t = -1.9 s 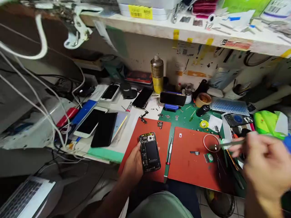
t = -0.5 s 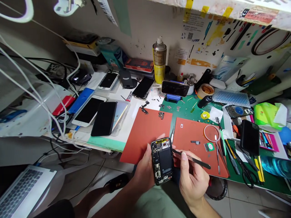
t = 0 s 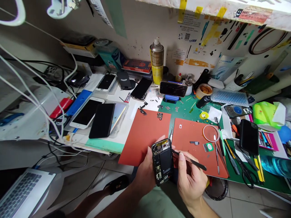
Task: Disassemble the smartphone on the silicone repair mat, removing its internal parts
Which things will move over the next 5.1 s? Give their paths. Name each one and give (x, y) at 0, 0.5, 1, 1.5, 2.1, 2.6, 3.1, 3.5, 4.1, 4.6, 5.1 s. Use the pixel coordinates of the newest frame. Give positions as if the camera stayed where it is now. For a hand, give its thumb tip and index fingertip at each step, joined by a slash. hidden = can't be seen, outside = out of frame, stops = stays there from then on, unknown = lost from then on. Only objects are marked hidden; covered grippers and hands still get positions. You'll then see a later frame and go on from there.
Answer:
flat metal pry tool: (190, 160) (189, 155) (190, 155) (191, 154) (189, 149) (187, 149) (187, 149) (193, 149) (183, 159) (189, 166) (196, 177)
black phone battery: (165, 160) (166, 159) (166, 159) (165, 160) (165, 161) (165, 163) (167, 164) (165, 162) (167, 166) (167, 171) (170, 173)
left hand: (151, 146)/(161, 137) (152, 145)/(163, 139) (151, 144)/(163, 138) (150, 142)/(160, 136) (153, 140)/(163, 136) (154, 138)/(166, 137) (163, 146)/(168, 140) (165, 148)/(169, 142) (158, 143)/(169, 140) (155, 139)/(167, 138) (156, 137)/(170, 138)
right hand: (182, 157)/(179, 153) (181, 156)/(177, 152) (183, 155)/(179, 153) (185, 153)/(181, 151) (185, 147)/(181, 148) (186, 147)/(182, 149) (187, 148)/(183, 149) (195, 148)/(189, 150) (171, 158)/(171, 158) (170, 170)/(169, 170) (177, 172)/(176, 171)

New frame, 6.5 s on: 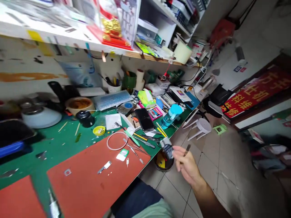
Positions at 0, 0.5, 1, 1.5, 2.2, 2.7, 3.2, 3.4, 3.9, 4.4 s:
flat metal pry tool: (186, 152) (177, 147) (169, 143) (163, 132) hidden hidden hidden hidden hidden hidden

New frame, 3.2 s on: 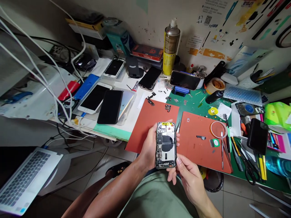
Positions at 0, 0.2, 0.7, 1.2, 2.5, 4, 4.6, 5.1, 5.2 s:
opened smartphone chassis: (166, 145) (164, 145) (163, 145) (164, 143) (168, 157) (164, 158) (165, 157) (167, 158) (169, 157)
SIM eject pin: (214, 151) (214, 151) (214, 151) (214, 151) (212, 148) (183, 147) (183, 147) (183, 147) (185, 145)
left hand: (159, 124)/(172, 121) (157, 123)/(170, 120) (156, 123)/(170, 120) (156, 123)/(163, 119) (164, 136)/(179, 150) (162, 135)/(176, 144) (163, 136)/(178, 142) (166, 137)/(177, 140) (167, 138)/(178, 141)
right hand: (177, 158)/(167, 162) (176, 159)/(165, 158) (173, 159)/(164, 159) (173, 152)/(166, 156) (214, 150)/(211, 149) (188, 144)/(183, 147) (187, 144)/(182, 147) (187, 144)/(182, 147) (192, 144)/(186, 147)

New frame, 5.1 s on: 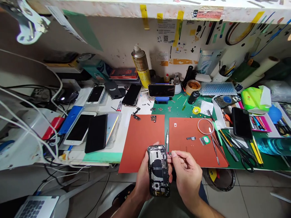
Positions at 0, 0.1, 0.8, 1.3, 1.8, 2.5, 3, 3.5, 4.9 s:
opened smartphone chassis: (159, 171) (160, 169) (162, 165) (162, 164) (162, 163) (146, 156) (140, 151) (139, 148) (143, 145)
left hand: (154, 150)/(167, 149) (155, 150)/(168, 150) (156, 144)/(166, 139) (155, 144)/(164, 140) (154, 144)/(165, 140) (139, 141)/(149, 138) (137, 137)/(142, 134) (137, 135)/(138, 132) (179, 125)/(176, 127)
right hand: (172, 151)/(171, 155) (177, 150)/(175, 153) (177, 153)/(175, 150) (172, 152)/(172, 149) (172, 148)/(173, 145) (187, 119)/(182, 114) (182, 110)/(184, 106) (179, 121)/(181, 120) (200, 147)/(195, 147)

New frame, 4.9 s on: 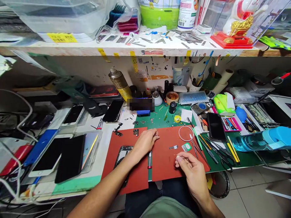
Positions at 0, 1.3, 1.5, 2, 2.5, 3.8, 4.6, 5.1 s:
black smartphone in a case: (216, 127) (216, 127) (216, 127) (219, 125) (217, 120) (163, 161) (146, 165) (154, 168)
SIM tray with white card: (158, 134) (166, 158) (169, 156) (203, 165) (218, 174) hidden (170, 139) (170, 139)
left hand: (161, 137)/(158, 139) (167, 158)/(165, 158) (172, 160)/(170, 159) (227, 127)/(214, 114) (225, 119)/(213, 112) (172, 171)/(152, 145) (147, 166)/(133, 151) (150, 164)/(138, 150)
right hand: (177, 157)/(176, 157) (168, 158)/(167, 155) (172, 156)/(169, 155) (208, 174)/(201, 169) (226, 178)/(218, 172) (184, 181)/(178, 181) (174, 142)/(171, 143) (167, 180)/(159, 182)

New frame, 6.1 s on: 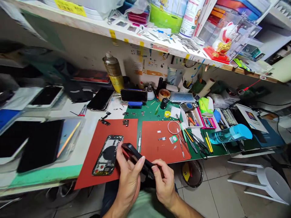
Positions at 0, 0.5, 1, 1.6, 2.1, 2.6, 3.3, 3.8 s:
black smartphone in a case: (139, 160) (130, 153) (127, 150) (127, 151) (133, 148) (137, 149) (162, 139) (200, 123)
SIM tray with white card: (159, 131) (158, 131) (154, 139) (141, 154) hidden hidden hidden hidden
right hand: (154, 166)/(150, 165) (160, 131)/(159, 131) (154, 138)/(154, 141) (146, 156)/(139, 158) (140, 159)/(147, 154) (145, 158)/(146, 156) (173, 147)/(170, 147) (200, 128)/(204, 134)

